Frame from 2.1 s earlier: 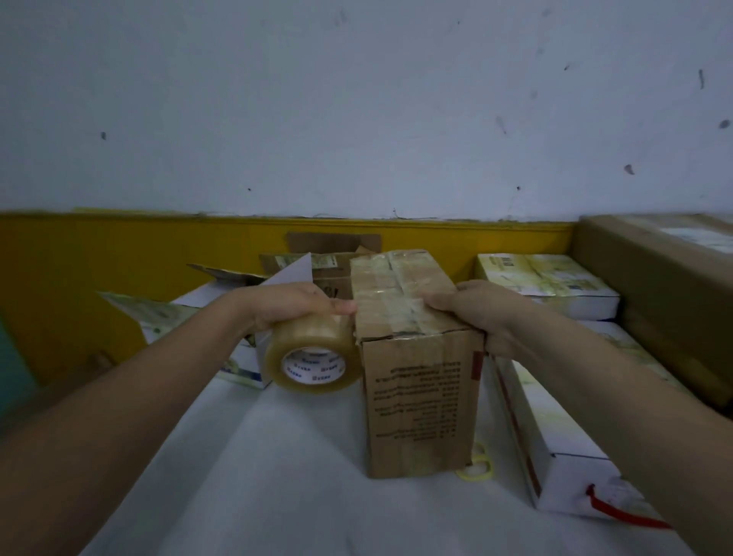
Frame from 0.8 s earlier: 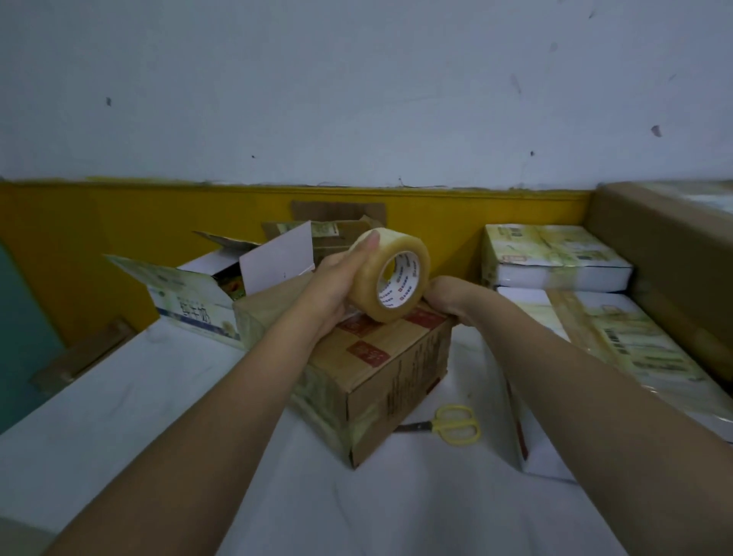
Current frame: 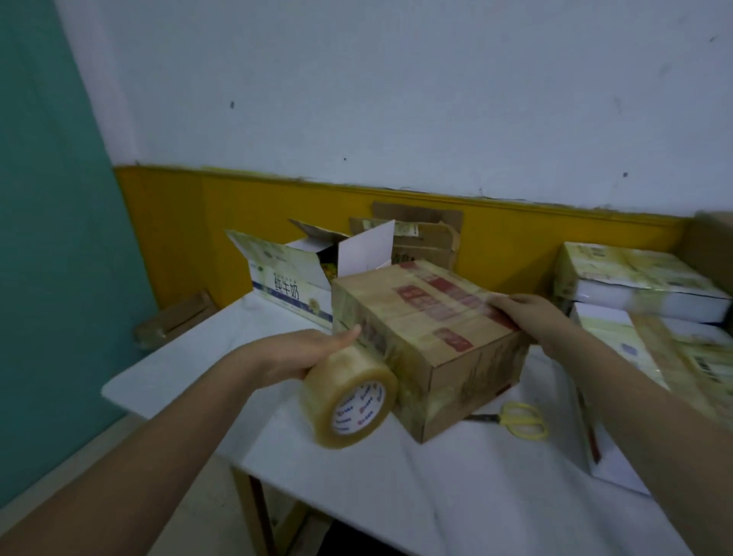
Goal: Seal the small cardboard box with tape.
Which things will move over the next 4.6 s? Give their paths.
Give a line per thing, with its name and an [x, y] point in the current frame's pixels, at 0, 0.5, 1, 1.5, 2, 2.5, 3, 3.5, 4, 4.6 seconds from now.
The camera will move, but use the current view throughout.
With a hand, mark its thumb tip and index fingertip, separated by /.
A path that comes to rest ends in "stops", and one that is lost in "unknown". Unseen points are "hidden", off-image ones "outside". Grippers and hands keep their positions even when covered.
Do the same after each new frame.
brown cardboard box with red print: [429, 342] [441, 328] [450, 299] [457, 310] [455, 296] [457, 294] [448, 281] [428, 297] [409, 339] [411, 328]
roll of clear packing tape: [349, 398] [355, 319] [483, 210] [474, 222] [436, 371] [437, 373] [496, 347] [472, 297] [449, 298] [419, 421]
left hand: [366, 328]/[362, 358] [370, 295]/[371, 296] [529, 145]/[516, 178] [504, 168]/[505, 190] [480, 315]/[474, 332] [406, 285]/[383, 294] [405, 251]/[365, 258] [510, 281]/[492, 290] [473, 247]/[480, 265] [454, 370]/[458, 393]
right hand: [489, 291]/[492, 306] [507, 311]/[497, 325] [511, 213]/[509, 243] [529, 233]/[538, 264] [531, 227]/[536, 255] [520, 263]/[540, 273] [535, 255]/[525, 295] [513, 283]/[525, 272] [489, 314]/[492, 319] [497, 313]/[499, 313]

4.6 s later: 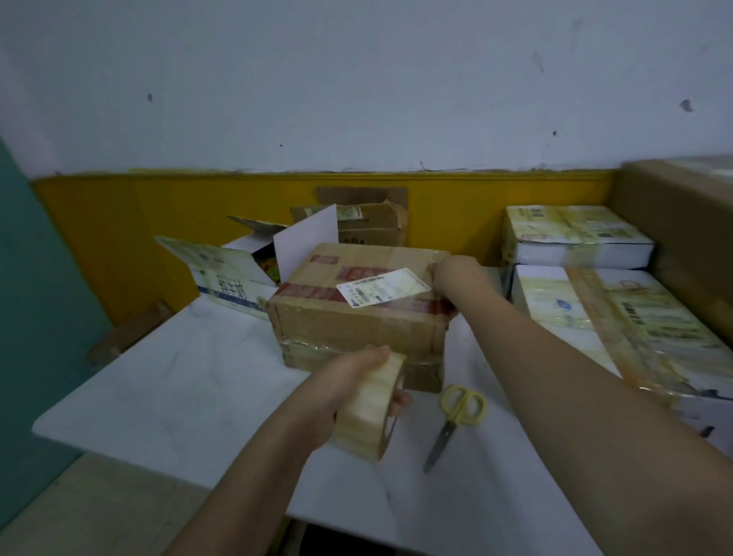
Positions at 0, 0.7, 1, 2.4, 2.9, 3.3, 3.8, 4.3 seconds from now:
brown cardboard box with red print: [361, 313] [360, 311] [362, 310] [397, 290] [388, 286] stops
roll of clear packing tape: [369, 405] [377, 399] [372, 397] [363, 313] [372, 335] [372, 330] [374, 340] [376, 367]
yellow-handled scissors: [454, 421] [454, 421] [454, 421] [454, 421] [454, 421] [452, 422] [379, 182] [381, 203]
left hand: [390, 351]/[399, 373] [397, 327]/[394, 332] [278, 314]/[259, 335] [385, 257]/[382, 261] [402, 273]/[395, 287] [396, 278]/[402, 301] [398, 286]/[406, 305] [395, 309]/[397, 319]
right hand: [441, 286]/[444, 286] [367, 328]/[376, 279] [389, 332]/[414, 284] [429, 221]/[473, 239] [475, 366]/[462, 367] [480, 409]/[479, 411] [369, 195]/[378, 218] [377, 207]/[382, 228]

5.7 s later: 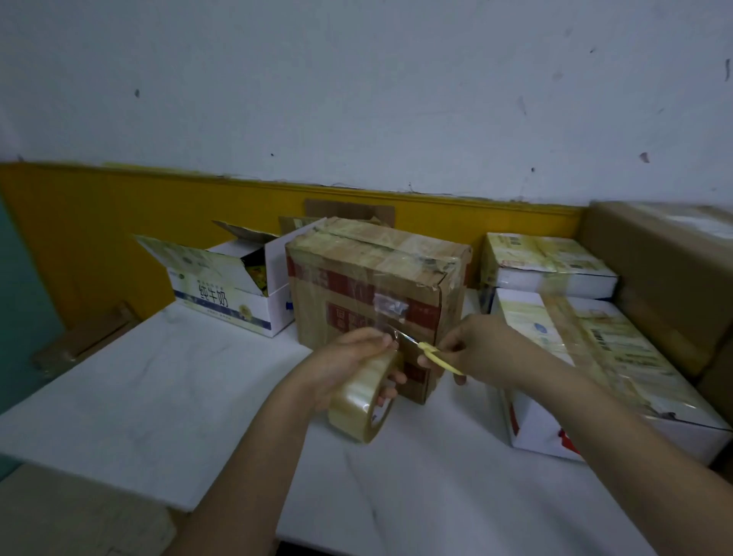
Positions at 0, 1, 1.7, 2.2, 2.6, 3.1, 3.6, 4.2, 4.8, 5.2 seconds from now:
brown cardboard box with red print: [376, 300] [373, 305] [388, 301] [389, 308] [394, 329] [394, 329] [394, 329] [394, 329] [418, 267] [399, 296]
roll of clear packing tape: [365, 395] [313, 404] [325, 402] [304, 421] [190, 555] outside outside outside stops
yellow-handled scissors: [426, 350] [440, 425] stops
left hand: [392, 337]/[396, 348] [333, 336]/[337, 342] [339, 345]/[347, 350] [321, 367]/[333, 356] [249, 423]/[266, 417] [219, 503]/[190, 466] [244, 471]/[212, 439] [315, 335]/[263, 314] [353, 294]/[315, 271] [337, 282]/[296, 248]
right hand: [413, 353]/[430, 370] [392, 277]/[413, 255] [423, 250]/[436, 240] [428, 266]/[431, 245] [248, 408]/[254, 411] [228, 481]/[243, 501] [243, 470]/[295, 425] [435, 358]/[486, 330] [481, 282]/[494, 301] [466, 278]/[482, 260]

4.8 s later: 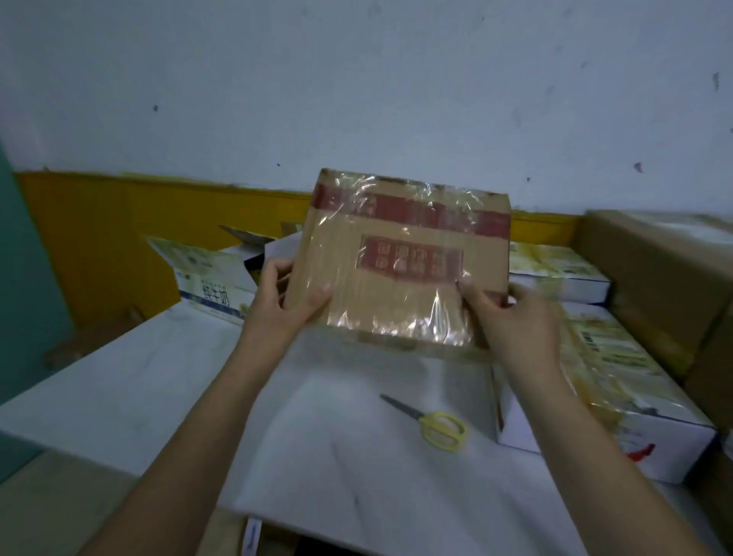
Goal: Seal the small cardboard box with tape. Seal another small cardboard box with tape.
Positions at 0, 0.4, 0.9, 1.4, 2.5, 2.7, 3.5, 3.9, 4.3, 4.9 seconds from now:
brown cardboard box with red print: [403, 261] [380, 284] [355, 315] [356, 339] [410, 271] [412, 262] [433, 275] [439, 283] [436, 275] [441, 277]
left hand: [339, 283]/[307, 265] [320, 267]/[287, 241] [279, 266]/[280, 243] [307, 308]/[293, 260] [357, 230]/[343, 215] [375, 224]/[335, 201] [391, 258]/[375, 265] [401, 279]/[390, 301] [392, 285]/[383, 282] [329, 229]/[312, 217]
right hand: [465, 277]/[479, 297] [444, 267]/[463, 255] [459, 259]/[445, 269] [414, 308]/[429, 276] [451, 208]/[472, 211] [445, 189]/[456, 197] [407, 232]/[417, 218] [397, 274]/[398, 260] [400, 278]/[397, 257] [353, 221]/[356, 230]

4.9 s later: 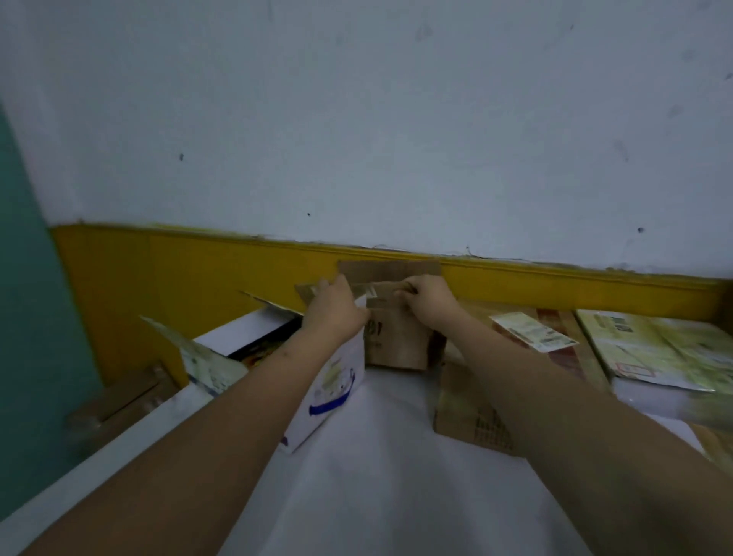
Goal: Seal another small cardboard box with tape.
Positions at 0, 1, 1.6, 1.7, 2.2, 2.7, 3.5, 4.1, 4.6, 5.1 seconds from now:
small brown cardboard box with snacks: [387, 319] hidden hidden outside hidden hidden outside outside outside outside
left hand: [367, 305]/[345, 287] outside/[198, 533] outside outside outside outside/[351, 549] outside [189, 537]/[227, 474] outside outside
right hand: [398, 290]/[401, 303] [587, 498]/[567, 516] outside outside outside/[434, 532] outside outside/[383, 518] outside outside/[399, 476] outside

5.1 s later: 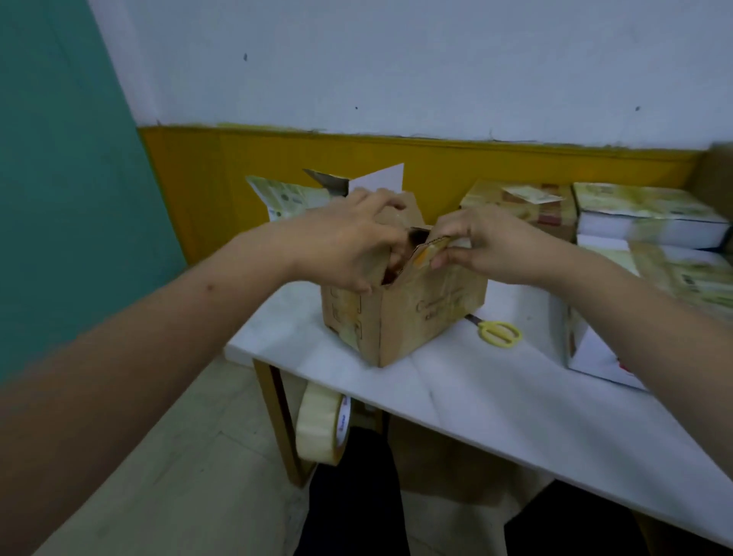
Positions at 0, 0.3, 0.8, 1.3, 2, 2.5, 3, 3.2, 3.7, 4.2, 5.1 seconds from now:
roll of clear packing tape: [324, 424] [324, 424] [324, 424] [324, 424] [324, 424] [296, 445] [245, 393] [277, 373] [388, 302] [371, 332] [387, 274]
small brown cardboard box with snacks: [403, 289] [412, 285] [446, 290] [462, 291] [458, 284] stops
left hand: [374, 293]/[398, 254] [387, 279]/[385, 271] [414, 280]/[393, 281] [421, 316]/[414, 308] [304, 364]/[273, 369] [324, 391]/[327, 394] [305, 372]/[301, 373] [340, 354]/[347, 339] [424, 326]/[389, 281] [393, 365]/[377, 344] [417, 293]/[390, 279]
right hand: [431, 263]/[420, 261] [454, 261]/[447, 257] [476, 222]/[444, 214] [466, 292]/[480, 296] [420, 334]/[415, 315] [374, 364]/[357, 358] [311, 356]/[312, 363] [351, 348]/[348, 343] [454, 327]/[454, 325] [436, 337]/[436, 337] [489, 287]/[489, 306]

